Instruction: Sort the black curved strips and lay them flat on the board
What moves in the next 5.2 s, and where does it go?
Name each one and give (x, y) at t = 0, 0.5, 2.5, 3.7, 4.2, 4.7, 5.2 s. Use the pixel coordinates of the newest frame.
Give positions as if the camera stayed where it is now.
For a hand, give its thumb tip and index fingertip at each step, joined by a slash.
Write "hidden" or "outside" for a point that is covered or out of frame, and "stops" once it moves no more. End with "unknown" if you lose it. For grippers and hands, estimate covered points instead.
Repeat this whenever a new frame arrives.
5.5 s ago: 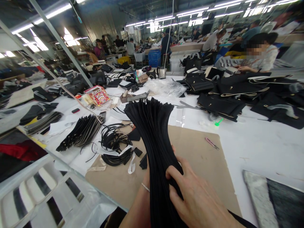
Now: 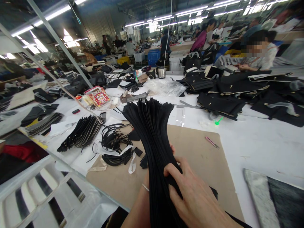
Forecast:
bundle of black curved strips: (159, 161) (159, 161) (159, 162) (161, 161) (162, 161) stops
right hand: (176, 185)/(165, 179) (171, 188)/(164, 183) (176, 186)/(166, 184) (174, 186)/(168, 182) (174, 183)/(171, 181) (178, 181)/(168, 172) (167, 178)/(166, 175)

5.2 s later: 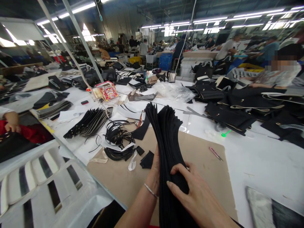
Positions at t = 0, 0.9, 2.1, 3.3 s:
left hand: (163, 146)/(180, 156) (158, 142)/(172, 150) (156, 141)/(171, 148) (157, 139)/(172, 147)
right hand: (173, 180)/(172, 177) (177, 179)/(168, 173) (172, 173)/(168, 171) (170, 173)/(168, 170)

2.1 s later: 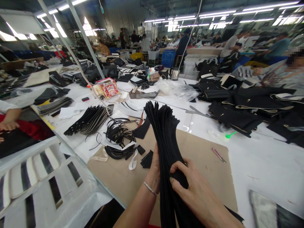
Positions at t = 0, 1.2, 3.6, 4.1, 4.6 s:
right hand: (175, 178)/(172, 175) (173, 178)/(172, 174) (173, 175)/(169, 171) (175, 179)/(167, 167) (169, 178)/(169, 173)

